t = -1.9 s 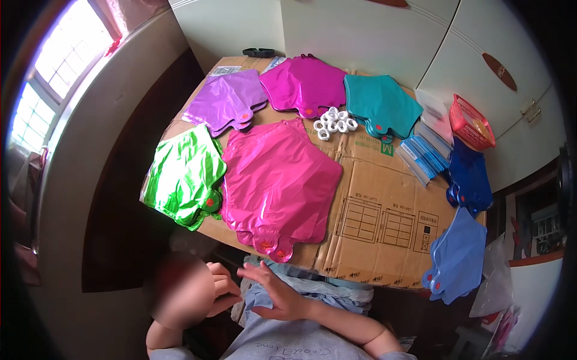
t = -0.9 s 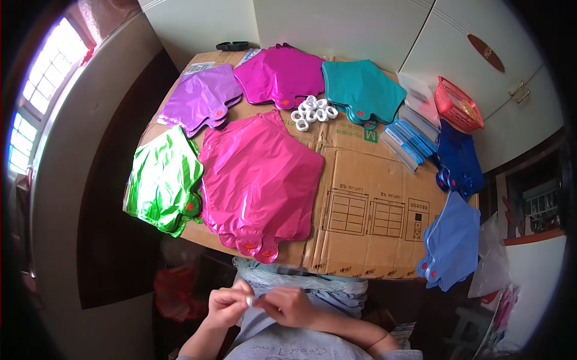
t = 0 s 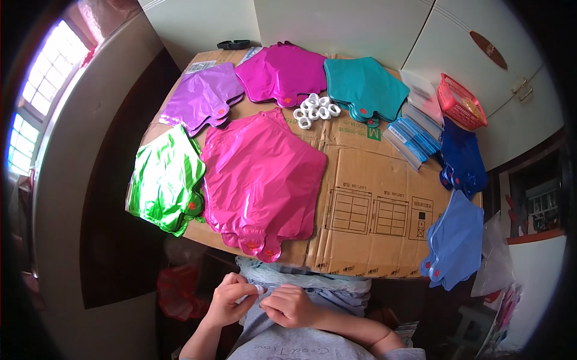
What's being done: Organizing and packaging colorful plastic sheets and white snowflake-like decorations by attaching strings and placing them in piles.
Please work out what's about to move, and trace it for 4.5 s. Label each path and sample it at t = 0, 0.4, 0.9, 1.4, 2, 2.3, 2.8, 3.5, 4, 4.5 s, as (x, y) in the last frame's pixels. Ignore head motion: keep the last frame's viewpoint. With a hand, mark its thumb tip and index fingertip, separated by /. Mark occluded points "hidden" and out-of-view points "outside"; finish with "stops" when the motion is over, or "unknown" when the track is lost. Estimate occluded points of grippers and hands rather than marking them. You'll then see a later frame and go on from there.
white ribbon: (260, 290) (261, 305) (251, 277) (167, 274) (246, 293) (276, 267) (284, 289) (309, 244) (303, 187) (344, 95)
left hand: (254, 302)/(258, 298) (253, 304)/(259, 297) (253, 282)/(251, 278) (121, 267)/(119, 268) (241, 295)/(245, 296) (268, 275)/(276, 268) (278, 294)/(283, 289) (303, 252)/(309, 238) (289, 195)/(303, 184) (329, 108)/(336, 99)
right hand: (268, 302)/(268, 300) (268, 297)/(268, 294) (309, 286)/(311, 270) (330, 287)/(327, 275) (253, 297)/(244, 280) (277, 292)/(278, 288) (293, 297)/(291, 291) (319, 250)/(316, 247) (319, 163)/(317, 160) (353, 117)/(352, 109)

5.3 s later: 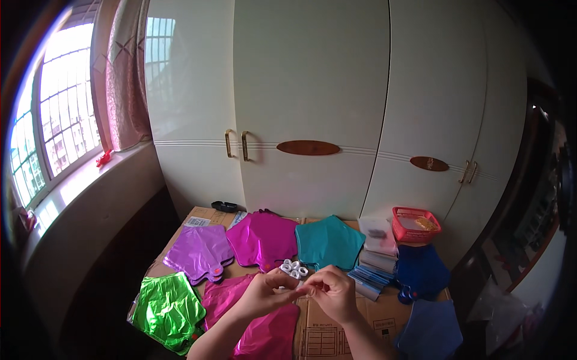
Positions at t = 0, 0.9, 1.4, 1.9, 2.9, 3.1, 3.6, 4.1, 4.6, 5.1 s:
white ribbon: (300, 286) (292, 272) (296, 286) (293, 282) stops
left hand: (299, 293)/(300, 287) (289, 281)/(295, 273) (293, 289)/(296, 286) (295, 286)/(287, 274) (262, 262)/(260, 259) (253, 275)/(252, 268) outside outside outside outside
right hand: (301, 286)/(306, 283) (304, 289)/(296, 280) (299, 286)/(297, 281) (300, 282)/(298, 277) (293, 279)/(292, 279) (293, 278)/(294, 279) outside outside outside outside

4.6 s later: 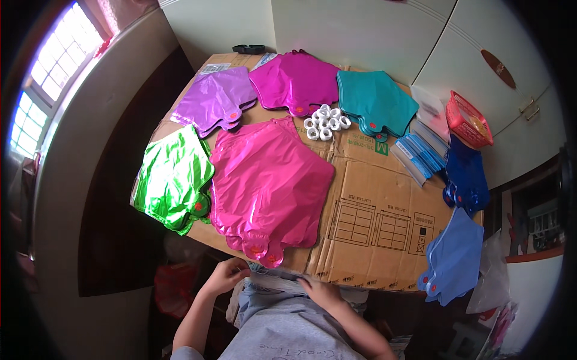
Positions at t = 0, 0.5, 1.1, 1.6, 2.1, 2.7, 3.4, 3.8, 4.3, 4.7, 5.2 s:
white ribbon: (269, 275) (259, 269) (256, 272) (272, 301) (242, 308) (238, 303) (229, 296) (220, 284) (236, 283) (224, 272) (155, 269)
left hand: (249, 272)/(249, 269) (249, 270)/(248, 268) (235, 268)/(237, 263) (266, 307)/(271, 297) (233, 313)/(237, 310) (233, 305)/(237, 302) (227, 298)/(232, 293) (226, 295)/(231, 287) (233, 289)/(235, 285) (213, 270)/(210, 268) (98, 246)/(98, 246)
right hand: (300, 280)/(303, 269) (269, 276)/(268, 270) (278, 283)/(279, 283) (279, 300)/(281, 296) (253, 318)/(250, 314) (254, 297)/(254, 293) (247, 290)/(247, 286) (246, 289)/(244, 287) (249, 287)/(247, 282) (307, 296)/(311, 272) (328, 291)/(326, 285)

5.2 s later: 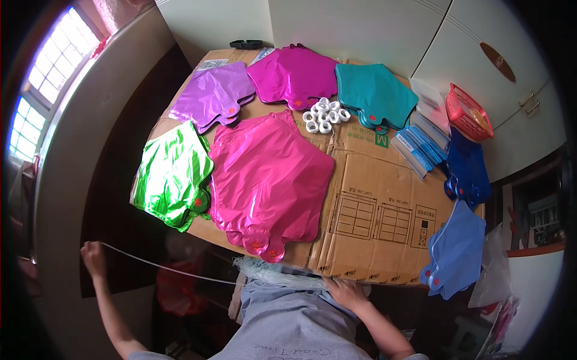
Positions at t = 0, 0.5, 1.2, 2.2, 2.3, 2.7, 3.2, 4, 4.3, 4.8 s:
white ribbon: (158, 265) (210, 266) (274, 287) (270, 305) (261, 291) (268, 295) (238, 300) (248, 275) (257, 283) (264, 279)
left hand: (100, 245)/(101, 244) (198, 271)/(194, 272) (268, 289)/(276, 284) (261, 305)/(270, 299) (261, 300)/(268, 295) (257, 298)/(264, 294) (236, 300)/(241, 297) (242, 284)/(247, 279) (251, 290)/(256, 286) (259, 292)/(269, 284)
right hand: (331, 286)/(329, 280) (261, 305)/(256, 278) (283, 281)/(282, 281) (280, 293)/(278, 293) (274, 299)/(273, 298) (273, 293)/(272, 291) (264, 294)/(266, 291) (257, 293)/(256, 289) (263, 290)/(263, 288) (273, 295)/(272, 292)

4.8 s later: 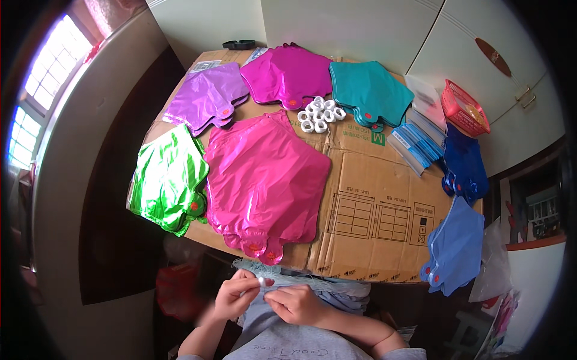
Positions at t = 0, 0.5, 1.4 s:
white ribbon: (262, 282) (271, 291) (271, 296)
left hand: (259, 295)/(268, 286) (264, 298)/(273, 290) (270, 300)/(273, 299)

